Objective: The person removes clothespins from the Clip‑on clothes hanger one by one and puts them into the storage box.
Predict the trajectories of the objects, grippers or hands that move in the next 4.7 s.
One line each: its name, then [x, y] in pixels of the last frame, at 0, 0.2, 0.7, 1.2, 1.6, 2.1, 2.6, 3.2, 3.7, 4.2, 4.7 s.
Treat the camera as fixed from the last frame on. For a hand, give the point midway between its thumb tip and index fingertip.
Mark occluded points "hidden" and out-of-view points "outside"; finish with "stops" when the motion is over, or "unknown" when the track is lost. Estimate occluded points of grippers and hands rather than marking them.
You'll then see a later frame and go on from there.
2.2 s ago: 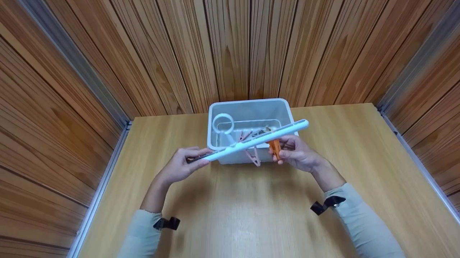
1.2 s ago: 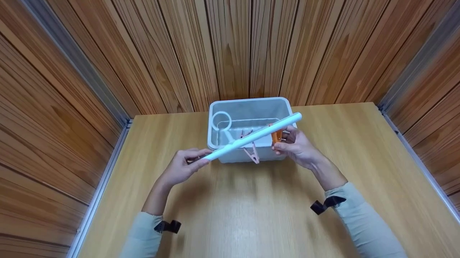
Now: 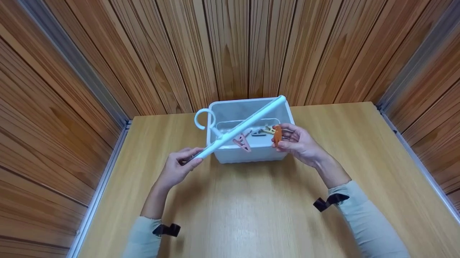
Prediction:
light blue clip-on hanger: [231, 134] [227, 134] [230, 139] [222, 134] [217, 134] [217, 134] [218, 132] [222, 125] [232, 121] [241, 122] [251, 126]
orange clothespin: [277, 135] [277, 133] [276, 125] [272, 116] [269, 114] [257, 118] [243, 138] stops
pink clothespin: [243, 143] [241, 142] [241, 147] [236, 141] [230, 141] [230, 141] [231, 140] [235, 133] [244, 131] [252, 135] [261, 140]
left hand: [206, 155] [204, 155] [203, 159] [199, 157] [195, 157] [195, 158] [196, 156] [198, 149] [206, 144] [212, 143] [219, 145]
right hand: [279, 135] [278, 133] [278, 125] [275, 117] [272, 115] [272, 113] [274, 113] [274, 118] [273, 124] [270, 133] [269, 138]

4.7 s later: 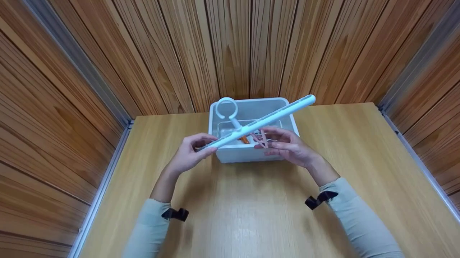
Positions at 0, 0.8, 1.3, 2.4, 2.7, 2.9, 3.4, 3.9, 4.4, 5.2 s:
light blue clip-on hanger: [252, 126] [257, 132] [256, 132] [258, 137] [258, 137] [256, 134] [254, 133] [252, 133] [252, 133] [244, 123]
pink clothespin: [262, 140] [265, 146] [265, 148] [268, 151] [268, 150] [268, 147] [267, 145] [266, 144] [266, 143] [268, 134]
left hand: [220, 145] [224, 149] [224, 150] [225, 153] [224, 151] [224, 150] [224, 150] [223, 150] [223, 152] [218, 147]
right hand: [270, 138] [267, 145] [266, 147] [269, 151] [269, 149] [268, 147] [267, 143] [266, 141] [266, 141] [270, 138]

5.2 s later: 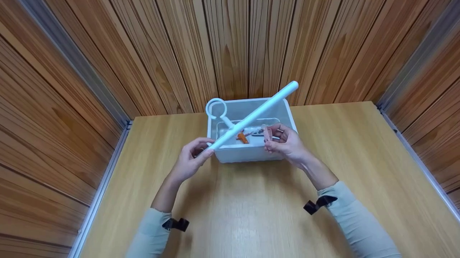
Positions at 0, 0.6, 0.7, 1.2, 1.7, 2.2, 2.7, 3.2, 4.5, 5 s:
light blue clip-on hanger: [243, 123] [234, 123] [231, 124] [218, 126] [213, 130] [212, 132] [214, 136] [223, 144] [251, 173] [258, 188]
pink clothespin: [267, 134] [271, 128] [270, 127] [269, 115] [267, 114] [257, 121] [240, 136] stops
left hand: [218, 147] [209, 149] [207, 149] [197, 154] [192, 159] [191, 160] [192, 162] [196, 168] [222, 182] [228, 191]
right hand: [270, 138] [273, 129] [272, 128] [271, 118] [270, 116] [269, 109] [273, 110] [288, 106] [322, 110] [320, 121]

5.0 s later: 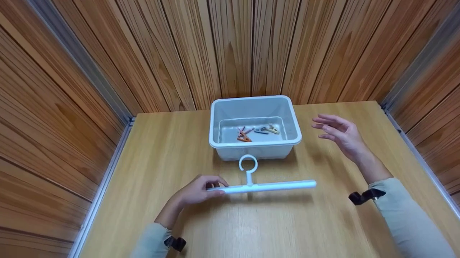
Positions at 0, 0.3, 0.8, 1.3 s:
right hand: [323, 121] [327, 124] [327, 130] [329, 136]

